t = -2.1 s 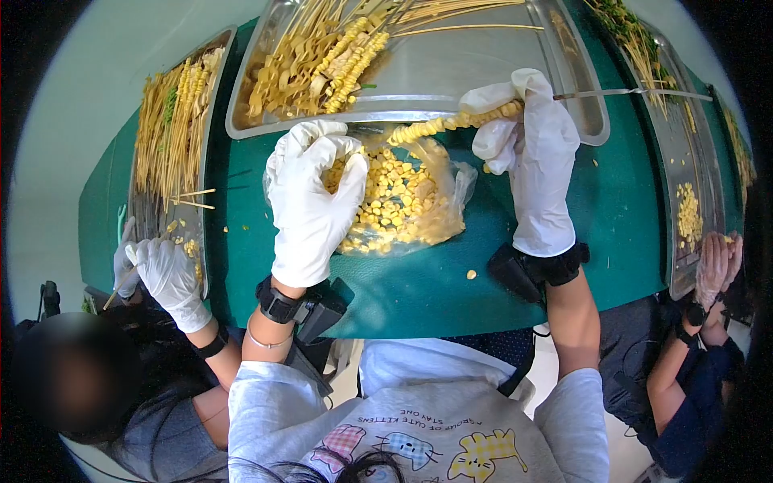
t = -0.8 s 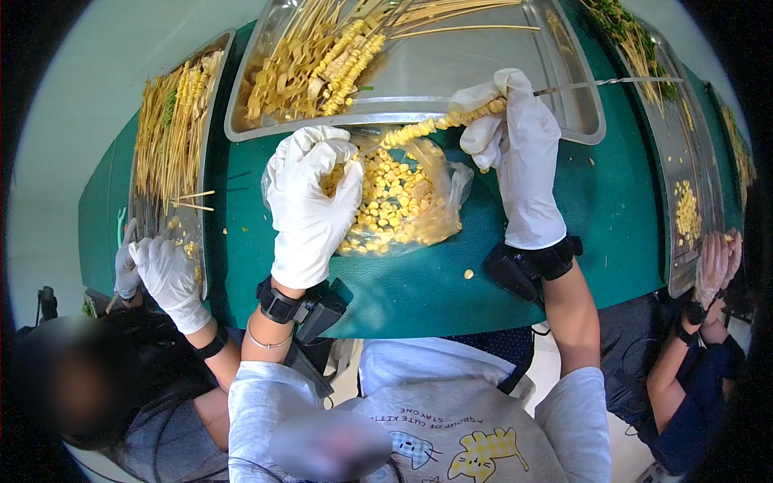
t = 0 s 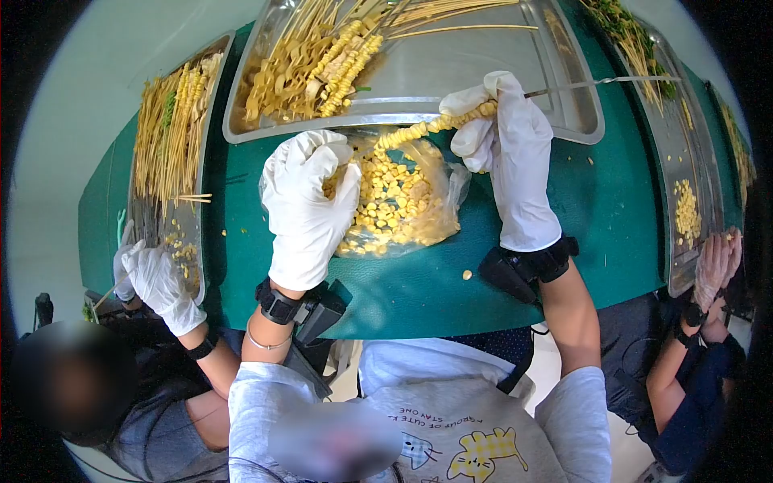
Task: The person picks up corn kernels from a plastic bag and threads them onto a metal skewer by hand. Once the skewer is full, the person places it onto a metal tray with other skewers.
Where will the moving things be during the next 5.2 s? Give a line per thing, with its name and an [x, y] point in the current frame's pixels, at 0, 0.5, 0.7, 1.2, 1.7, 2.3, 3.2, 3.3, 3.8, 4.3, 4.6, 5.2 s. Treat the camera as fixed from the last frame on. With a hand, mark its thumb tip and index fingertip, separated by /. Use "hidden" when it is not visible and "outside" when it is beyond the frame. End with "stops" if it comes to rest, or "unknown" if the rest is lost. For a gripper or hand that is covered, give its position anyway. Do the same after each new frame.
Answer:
metal skewer with corn kernels: [469, 116] [480, 108] [484, 105] [482, 112] [475, 119] [470, 121] [469, 118] [476, 117] [482, 120] [479, 124] [476, 124] [489, 117]
left hand: [345, 167]/[343, 156] [341, 160]/[338, 142] [340, 155]/[332, 133] [343, 156]/[339, 138] [347, 159]/[343, 143] [344, 160]/[341, 148] [350, 172]/[347, 154] [348, 168]/[345, 149] [345, 164]/[343, 148] [351, 172]/[349, 156] [350, 172]/[350, 158] [347, 165]/[346, 141]
right hand: [510, 73]/[452, 104] [518, 78]/[477, 85] [529, 78]/[484, 80] [516, 87]/[488, 87] [488, 101]/[481, 87] [508, 77]/[454, 113] [511, 75]/[457, 108] [519, 75]/[463, 107] [536, 77]/[471, 109] [531, 76]/[470, 108] [525, 80]/[473, 107] [539, 79]/[493, 88]

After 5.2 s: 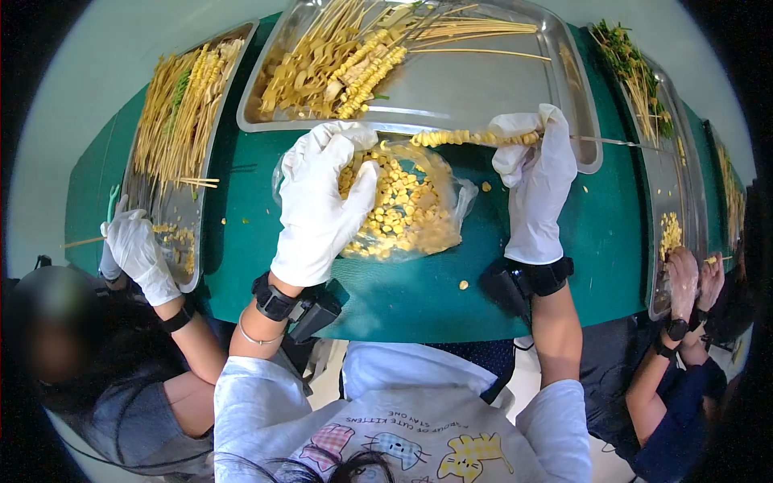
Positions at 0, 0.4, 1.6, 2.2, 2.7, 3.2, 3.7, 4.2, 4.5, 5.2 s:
metal skewer with corn kernels: [505, 140] [502, 143] [492, 147] [483, 142] [481, 142] [481, 140] [483, 139] stops
left hand: [367, 168]/[369, 145] [364, 163]/[371, 137] [371, 173]/[380, 145] [358, 166]/[365, 140] [353, 158]/[360, 136] [352, 158]/[361, 135] [363, 164]/[368, 140] [366, 167]/[370, 139] [366, 163]/[371, 135] [358, 162]/[364, 137]
right hand: [554, 112]/[511, 114] [551, 108]/[504, 121] [538, 111]/[484, 135] [532, 103]/[472, 128] [525, 102]/[468, 126] [523, 104]/[467, 125] [525, 104]/[468, 130] [525, 102]/[466, 128] [536, 104]/[479, 128] [539, 105]/[483, 123]

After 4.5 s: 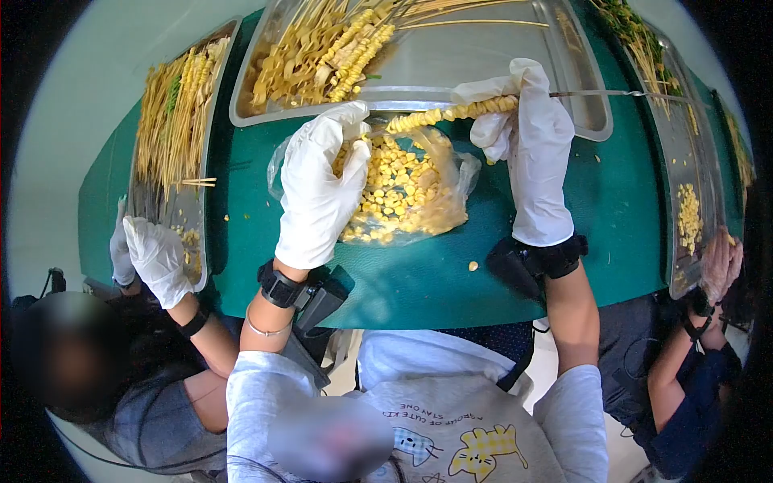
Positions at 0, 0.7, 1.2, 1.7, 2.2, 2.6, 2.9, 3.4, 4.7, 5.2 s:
metal skewer with corn kernels: [484, 107] [484, 106] [486, 107] [485, 107] [471, 113] [481, 111] [498, 126] [488, 123] [483, 126] [488, 122]
left hand: [359, 146]/[359, 116] [349, 145]/[352, 119] [355, 144]/[356, 121] [354, 142]/[353, 119] [362, 145]/[362, 122] [361, 146]/[359, 120] [363, 144]/[360, 123] [365, 153]/[371, 128] [364, 156]/[372, 133] [368, 155]/[374, 134]
right hand: [531, 66]/[473, 97] [534, 67]/[477, 92] [535, 71]/[483, 84] [531, 75]/[495, 66] [515, 74]/[474, 100] [531, 77]/[493, 73] [544, 74]/[488, 95] [522, 76]/[472, 106] [512, 82]/[470, 105] [519, 80]/[475, 102]

